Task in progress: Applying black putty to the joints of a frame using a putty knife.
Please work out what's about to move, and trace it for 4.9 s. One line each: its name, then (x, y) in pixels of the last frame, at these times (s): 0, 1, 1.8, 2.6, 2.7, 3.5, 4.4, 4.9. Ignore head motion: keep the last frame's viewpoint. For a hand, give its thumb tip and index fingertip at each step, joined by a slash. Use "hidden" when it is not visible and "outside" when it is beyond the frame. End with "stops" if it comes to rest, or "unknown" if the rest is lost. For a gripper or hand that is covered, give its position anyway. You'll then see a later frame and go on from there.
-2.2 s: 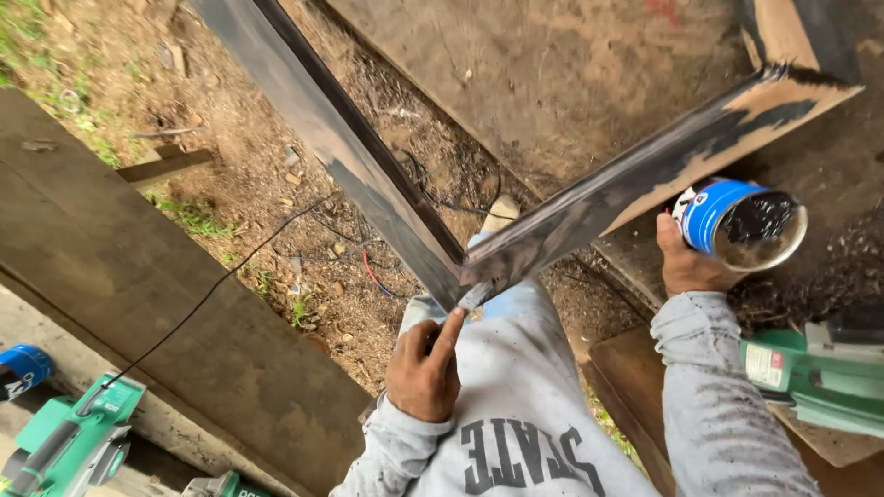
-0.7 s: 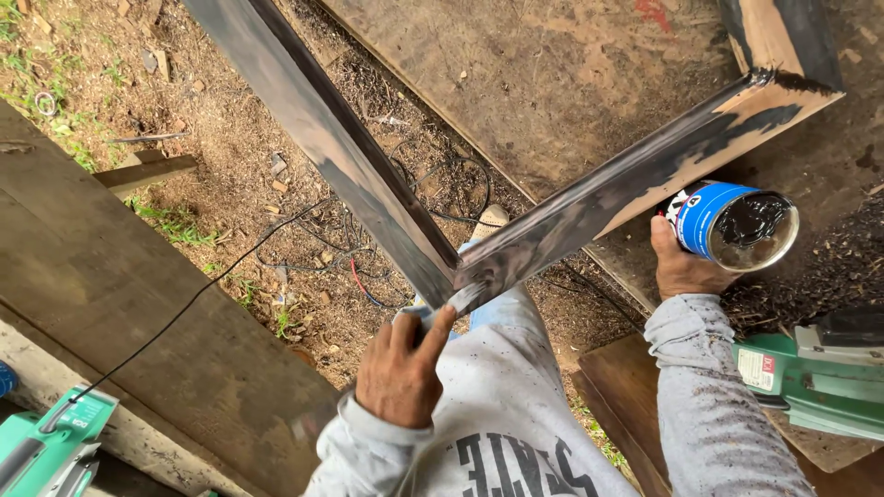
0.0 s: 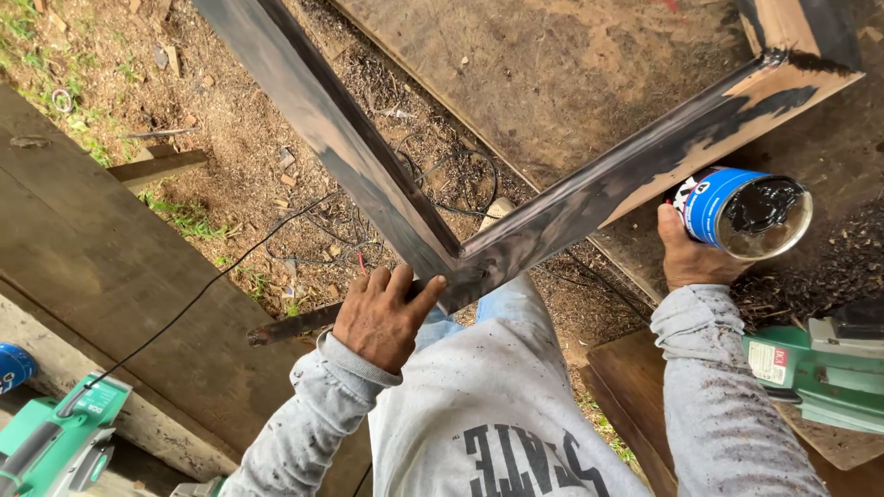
long flat metal putty knife: (352, 312) (365, 336) (345, 279) (338, 285) (346, 304) (372, 354) (369, 359) (369, 362)
left hand: (408, 307)/(437, 277) (406, 320)/(424, 285) (421, 291)/(451, 267) (410, 296)/(439, 279) (394, 298)/(425, 278) (400, 336)/(419, 292) (400, 344)/(418, 299) (405, 340)/(411, 307)

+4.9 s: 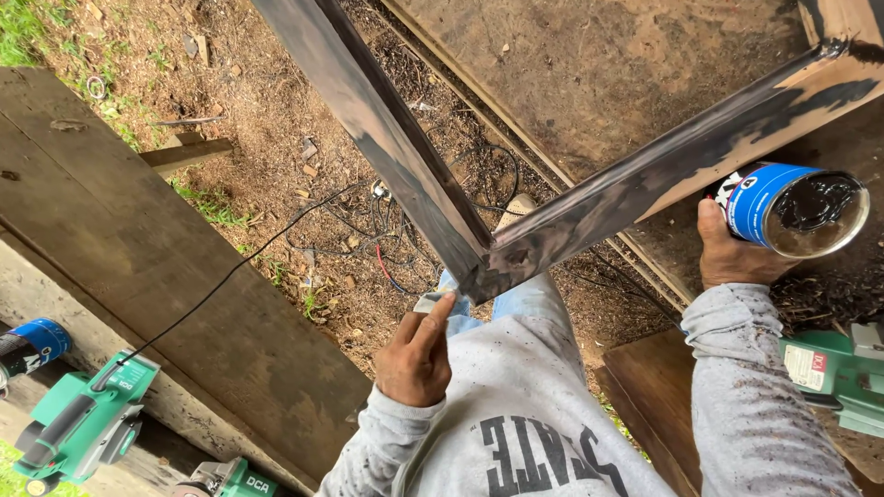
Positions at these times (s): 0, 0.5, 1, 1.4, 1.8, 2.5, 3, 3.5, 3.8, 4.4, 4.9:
long flat metal putty knife: (405, 348) (419, 346) (390, 331) (374, 338) (380, 351) (641, 282) (573, 326) (376, 332) (379, 319) (375, 330) (374, 311)
blue can of black putty: (790, 210) (795, 205) (792, 209) (789, 206) (778, 206) (769, 223) (771, 216) (770, 215) (771, 217) (776, 215) (778, 213)
left hand: (440, 327)/(448, 295) (454, 322)/(458, 291) (422, 315)/(448, 282) (417, 328)/(448, 292) (416, 338)/(446, 307) (683, 290)/(756, 252) (597, 315)/(667, 280) (416, 321)/(450, 290) (414, 310)/(452, 278) (421, 328)/(452, 293) (421, 307)/(457, 271)
right hand: (710, 216)/(819, 202) (709, 225)/(815, 209) (710, 218)/(818, 198) (708, 217)/(815, 194) (699, 214)/(810, 197) (702, 216)/(826, 188) (703, 222)/(796, 190) (692, 223)/(804, 200) (694, 223)/(807, 198) stops

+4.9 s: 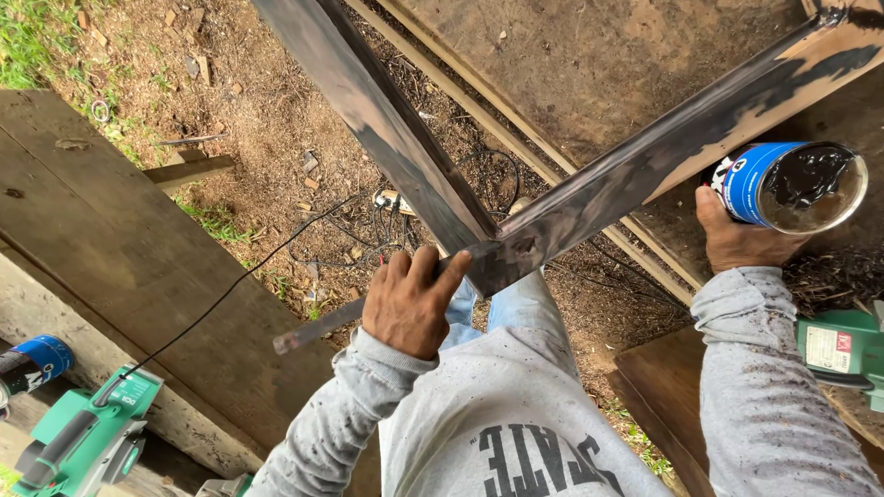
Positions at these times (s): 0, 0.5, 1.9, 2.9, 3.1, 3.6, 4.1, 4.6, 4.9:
long flat metal putty knife: (380, 300) (377, 332) (377, 319) (389, 322) (426, 306) (647, 243) (665, 204) (653, 188) (659, 172)
blue can of black putty: (789, 186) (790, 185) (787, 182) (773, 188) (764, 190) (774, 191) stops
left hand: (427, 294)/(463, 255) (431, 326)/(458, 293) (411, 313)/(452, 274) (428, 305)/(463, 276) (463, 281)/(490, 251) (716, 249)/(777, 200) (743, 218)/(786, 171) (713, 186)/(753, 162) (707, 177)/(754, 155)
right hand: (708, 201)/(810, 168) (710, 208)/(812, 175) (705, 198)/(817, 171) (693, 199)/(797, 164) (691, 196)/(797, 166) (716, 182)/(836, 151) (717, 183)/(841, 154) (704, 185)/(827, 161) (704, 186)/(825, 160)

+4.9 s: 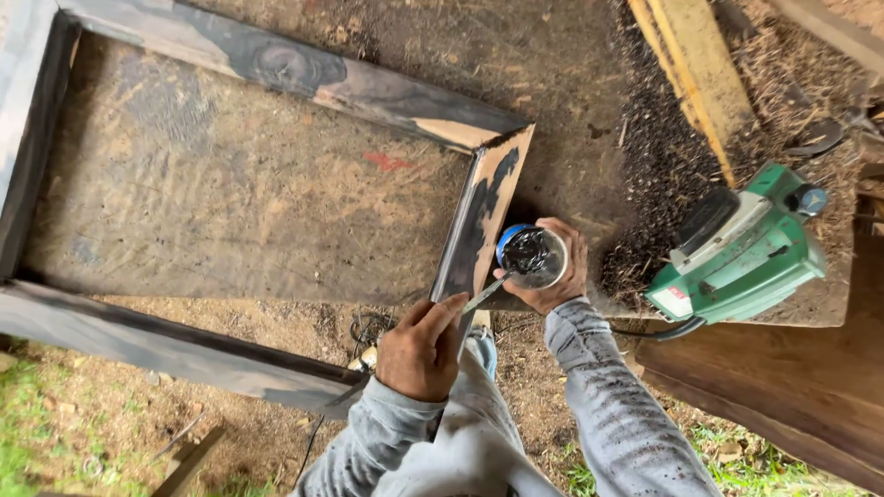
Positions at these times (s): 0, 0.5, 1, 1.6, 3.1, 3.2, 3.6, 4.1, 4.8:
long flat metal putty knife: (417, 342) (280, 432) (335, 413) (409, 340) (225, 370) (228, 364) (251, 368) (281, 401) (330, 318)
blue can of black putty: (530, 255) (545, 254) (559, 253) (547, 255) hidden (563, 257) (567, 261) (560, 257) (563, 251)
left hand: (448, 323)/(460, 296) (321, 423)/(336, 397) (365, 402)/(375, 377) (427, 348)/(438, 313) (282, 390)/(298, 370) (284, 393)/(298, 374) (286, 396)/(303, 369) (328, 386)/(350, 376) (370, 347)/(368, 347)
right hand: (500, 278)/(540, 228) (505, 280)/(546, 229) (518, 275)/(546, 230) (509, 279)/(547, 231) unknown

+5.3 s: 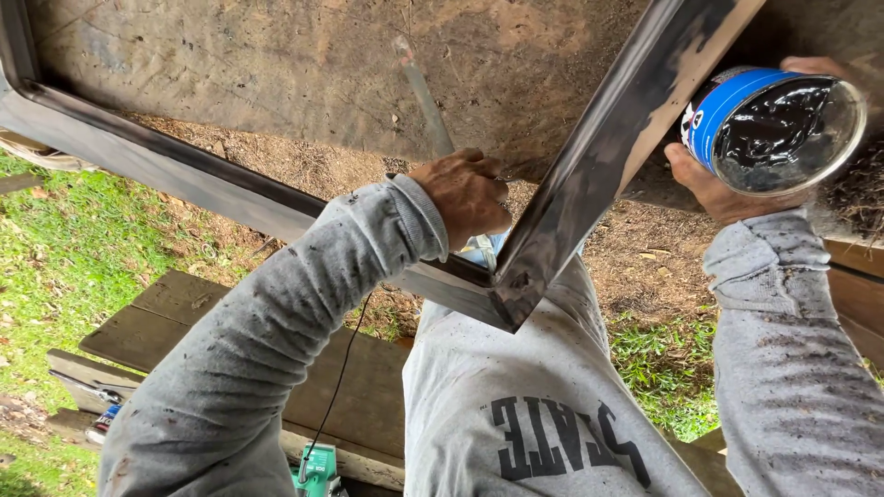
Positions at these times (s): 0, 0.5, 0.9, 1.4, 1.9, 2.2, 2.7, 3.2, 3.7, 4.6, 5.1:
long flat metal putty knife: (445, 152) (437, 164) (384, 344) (406, 364) (416, 371) (423, 375) (423, 375) (423, 379) (422, 379) (424, 373) (356, 274)
left hand: (476, 227)/(480, 225) (473, 219)/(474, 218) (418, 311)/(435, 295) (438, 344)/(451, 306) (443, 348)/(452, 310) (452, 356)/(457, 314) (451, 354)/(457, 312) (453, 358)/(456, 316) (451, 357)/(456, 315) (450, 350)/(453, 310) (412, 271)/(413, 272)

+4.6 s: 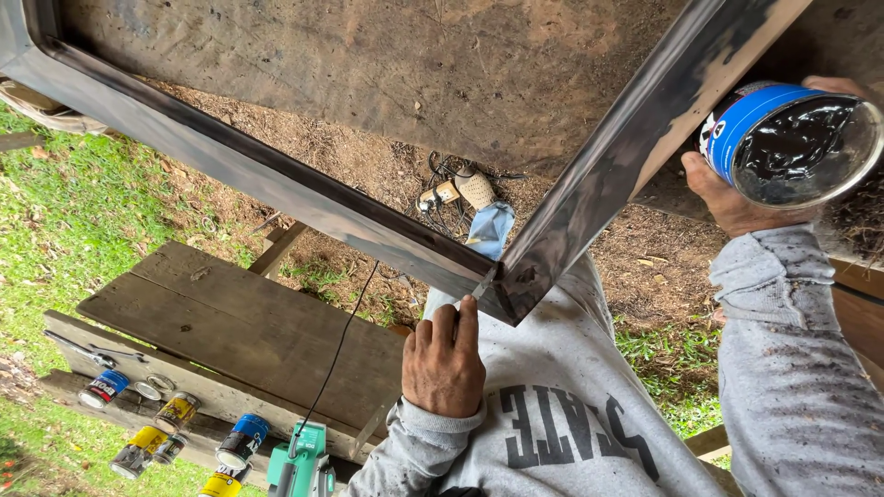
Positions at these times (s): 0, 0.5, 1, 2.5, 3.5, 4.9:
long flat metal putty knife: (431, 353) (371, 251) (511, 180) (426, 117) (491, 140) (519, 151)
left hand: (457, 334)/(464, 294) (427, 253)/(428, 253) (569, 192)/(559, 180) (466, 158)/(496, 159) (499, 231)/(521, 217) (529, 241)/(520, 231)
right hand: (686, 167)/(744, 113) (685, 167)/(745, 111) (696, 158)/(844, 94) (699, 170)/(845, 102) (688, 162)/(757, 104) (695, 168)/(799, 96)

